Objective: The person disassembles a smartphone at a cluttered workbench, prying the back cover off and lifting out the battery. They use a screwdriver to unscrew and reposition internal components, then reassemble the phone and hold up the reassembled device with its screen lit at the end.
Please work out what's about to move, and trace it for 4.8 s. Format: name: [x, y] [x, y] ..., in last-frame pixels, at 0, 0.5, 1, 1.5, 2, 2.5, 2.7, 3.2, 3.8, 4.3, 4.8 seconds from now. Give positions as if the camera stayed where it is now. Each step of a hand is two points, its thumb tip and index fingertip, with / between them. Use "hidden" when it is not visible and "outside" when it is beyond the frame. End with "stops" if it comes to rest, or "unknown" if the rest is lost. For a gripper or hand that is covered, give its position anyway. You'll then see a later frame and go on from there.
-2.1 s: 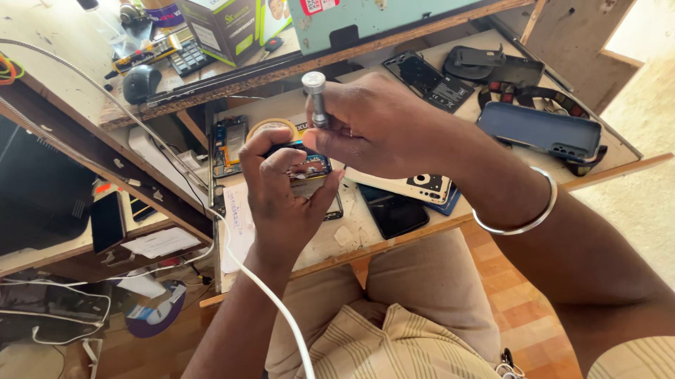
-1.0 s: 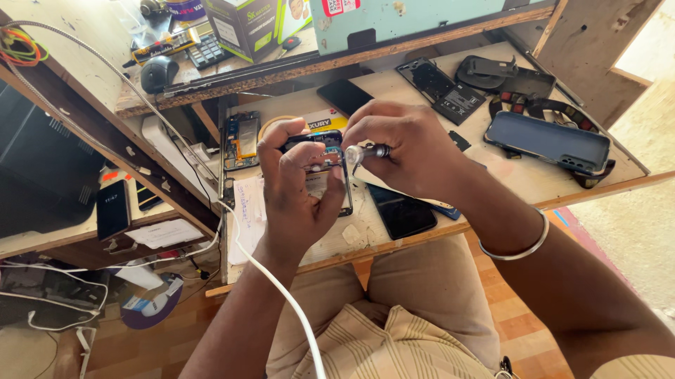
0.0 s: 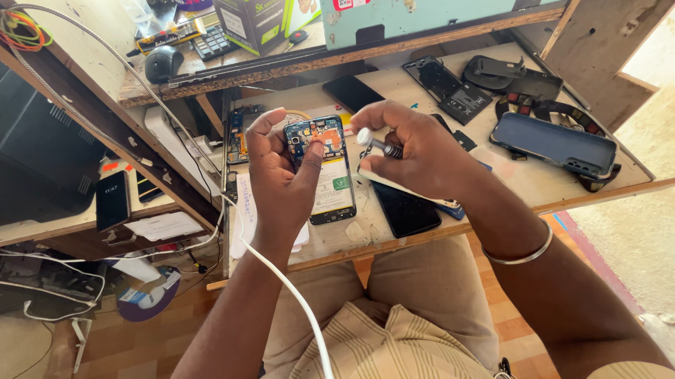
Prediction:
opened smartphone with exposed battery: [325, 172] [315, 184] [276, 237] [263, 249] [259, 259] [262, 267] [257, 267] [258, 270] [263, 274] [256, 280] [251, 286]
silver precision screwdriver: [382, 145] [352, 149] [330, 170] [316, 177] [310, 180] [311, 185] [319, 196] [335, 205] [329, 193] [322, 190] [319, 196]
left hand: [320, 145]/[285, 112] [284, 148]/[290, 131] [235, 190]/[246, 171] [209, 193]/[225, 180] [225, 209]/[229, 189] [242, 215]/[244, 206] [235, 218]/[237, 208] [234, 222]/[232, 209] [242, 229]/[239, 216] [239, 243]/[233, 221] [233, 246]/[228, 222]
right hand: [364, 164]/[356, 128] [320, 164]/[320, 160] [302, 173]/[300, 186] [286, 189]/[280, 186] [274, 198]/[278, 196] [280, 190]/[288, 207] [292, 218]/[290, 211] [292, 228]/[291, 212] [290, 217]/[293, 203] [291, 221]/[295, 204] [286, 223]/[291, 211]

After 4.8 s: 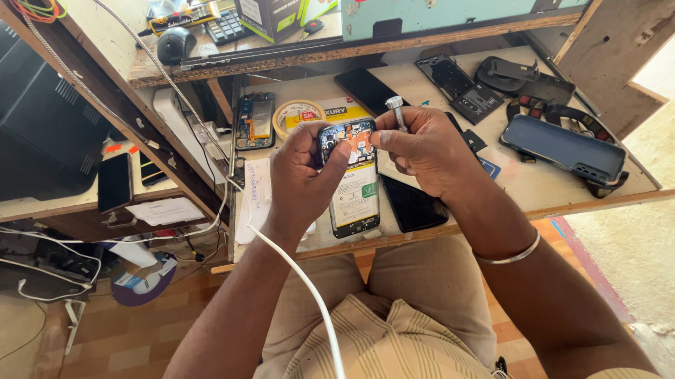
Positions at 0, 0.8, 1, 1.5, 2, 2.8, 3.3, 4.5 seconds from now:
opened smartphone with exposed battery: [351, 178] [352, 179] [352, 180] [348, 180] [360, 181] [361, 174] [351, 173] [346, 198]
silver precision screwdriver: [400, 120] [403, 122] [404, 118] [398, 115] [408, 117] [408, 107] hidden hidden
left hand: [347, 146]/[343, 132] [347, 150]/[343, 133] [346, 149]/[342, 132] [342, 151]/[338, 132] [334, 158]/[346, 143] [330, 143]/[342, 138] [316, 138]/[334, 131] [288, 146]/[304, 120]
right hand: [377, 137]/[376, 133] [379, 143]/[377, 133] [379, 140]/[376, 129] [374, 140]/[374, 131] [379, 137]/[380, 129] [397, 118]/[402, 103] [356, 134]/[351, 127] [358, 140]/[339, 117]

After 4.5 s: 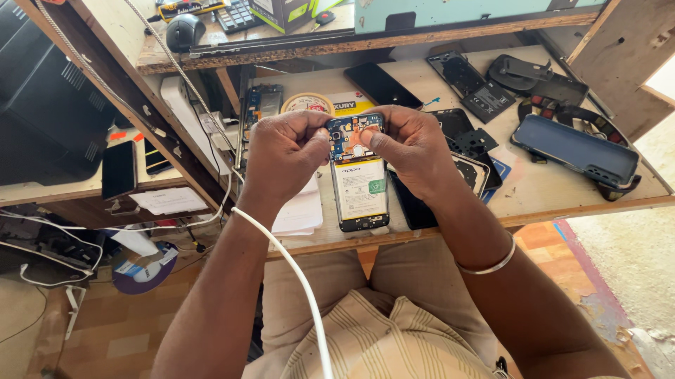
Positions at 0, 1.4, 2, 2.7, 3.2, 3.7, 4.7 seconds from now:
opened smartphone with exposed battery: [359, 173] [368, 157] [368, 152] [372, 159] [370, 157] [376, 156] [381, 156]
left hand: [325, 138]/[335, 122] [355, 143]/[343, 91] [357, 141]/[346, 86] [341, 133]/[345, 102] [343, 126]/[343, 103] [350, 130]/[350, 105] [349, 119]/[353, 104]
right hand: [368, 136]/[357, 121] [378, 126]/[385, 101] [377, 118]/[389, 93] [377, 111]/[398, 102] [378, 113]/[403, 99] [374, 115]/[401, 95] [380, 115]/[401, 96]

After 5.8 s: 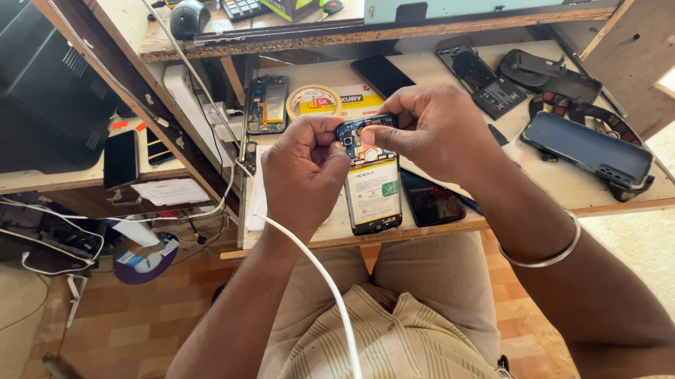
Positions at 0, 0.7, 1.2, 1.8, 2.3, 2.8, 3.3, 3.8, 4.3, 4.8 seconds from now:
opened smartphone with exposed battery: [370, 175] [377, 171] [381, 166] [375, 163] [373, 162] [357, 191] [353, 197] [357, 192] [360, 184] [358, 179]
left hand: [338, 144]/[342, 125] [351, 145]/[348, 115] [370, 147]/[368, 121] [364, 138]/[354, 104] [360, 159]/[364, 133] [348, 150]/[355, 149] [348, 159]/[357, 152] [344, 152]/[354, 145] [344, 161]/[350, 144] [347, 159]/[348, 135]
right hand: [364, 139]/[381, 123] [380, 132]/[377, 126] [387, 129]/[381, 126] [391, 136]/[381, 129] [397, 131]/[382, 126] [377, 159]/[364, 153] [380, 152]/[365, 160] [376, 160]/[361, 157] [371, 167]/[361, 155] [367, 160]/[358, 148]

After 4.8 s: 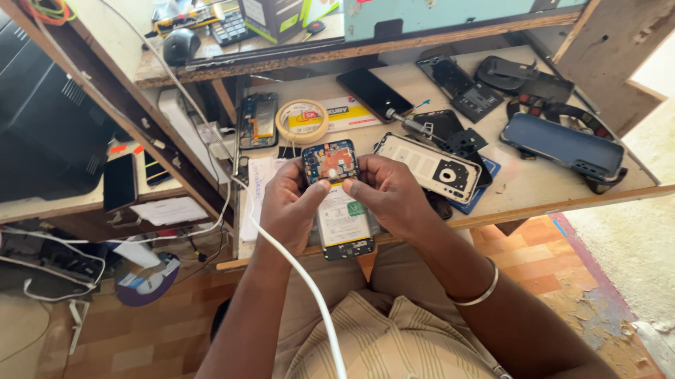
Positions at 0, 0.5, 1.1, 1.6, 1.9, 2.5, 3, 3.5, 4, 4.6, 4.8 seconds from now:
opened smartphone with exposed battery: [339, 200] [314, 194] [329, 202] [340, 200] [343, 202] [342, 210] [340, 215] [339, 210] [328, 214] [318, 217] [318, 220]
small black motherboard cover: [466, 142] [465, 143] [474, 135] [347, 154] [335, 160] [334, 170] [335, 178] [330, 169] [322, 172] [308, 177] [309, 178]
left hand: [326, 183]/[327, 160] [304, 186]/[303, 163] [322, 196]/[321, 170] [334, 194]/[329, 167] [337, 195]/[331, 165] [318, 177]/[331, 175] [317, 177]/[332, 177] [315, 179]/[311, 151] [319, 183]/[313, 150] [306, 184]/[298, 157] [307, 187]/[298, 159]
right hand: [345, 183]/[337, 172] [470, 136]/[483, 117] [489, 128]/[492, 127] [366, 164]/[365, 142] [352, 159]/[353, 142] [348, 154]/[348, 157] [326, 157]/[334, 167] [350, 156]/[344, 163] [340, 175]/[338, 169] [450, 160]/[454, 142] [449, 162]/[452, 147]

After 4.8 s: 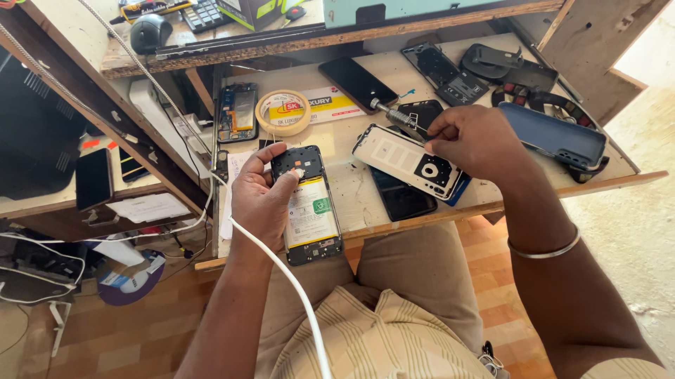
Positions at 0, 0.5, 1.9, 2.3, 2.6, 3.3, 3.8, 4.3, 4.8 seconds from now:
opened smartphone with exposed battery: [307, 205] [307, 206] [306, 207] [306, 208] [305, 208] [268, 210] [274, 217] [284, 227] [285, 225]
silver precision screwdriver: [401, 117] [392, 112] [380, 79] [464, 128] [476, 118] [363, 143] [325, 121] [349, 170] [338, 173]
small black motherboard cover: [297, 164] [296, 165] [296, 166] [295, 168] [295, 168] [251, 169] [257, 178] [277, 188] [280, 187]
white phone back cover: [407, 161] [409, 162] [342, 106] [329, 113] stops
black phone back cover: [424, 115] [424, 115] [424, 115] [434, 147] [446, 143] [347, 179] [313, 189] stops
left hand: [295, 173]/[286, 146] [294, 173]/[285, 146] [294, 175]/[285, 147] [292, 174]/[284, 148] [292, 177]/[282, 151] [251, 177]/[234, 148] [259, 186]/[243, 160] [275, 195]/[257, 166] [279, 193]/[263, 163]
right hand: [432, 147]/[436, 133] [397, 121]/[401, 106] [369, 96]/[384, 86] [454, 146]/[463, 130] [467, 135]/[478, 128] [365, 161]/[374, 153] [310, 129]/[323, 136] [342, 178]/[345, 147] [339, 180]/[342, 159]

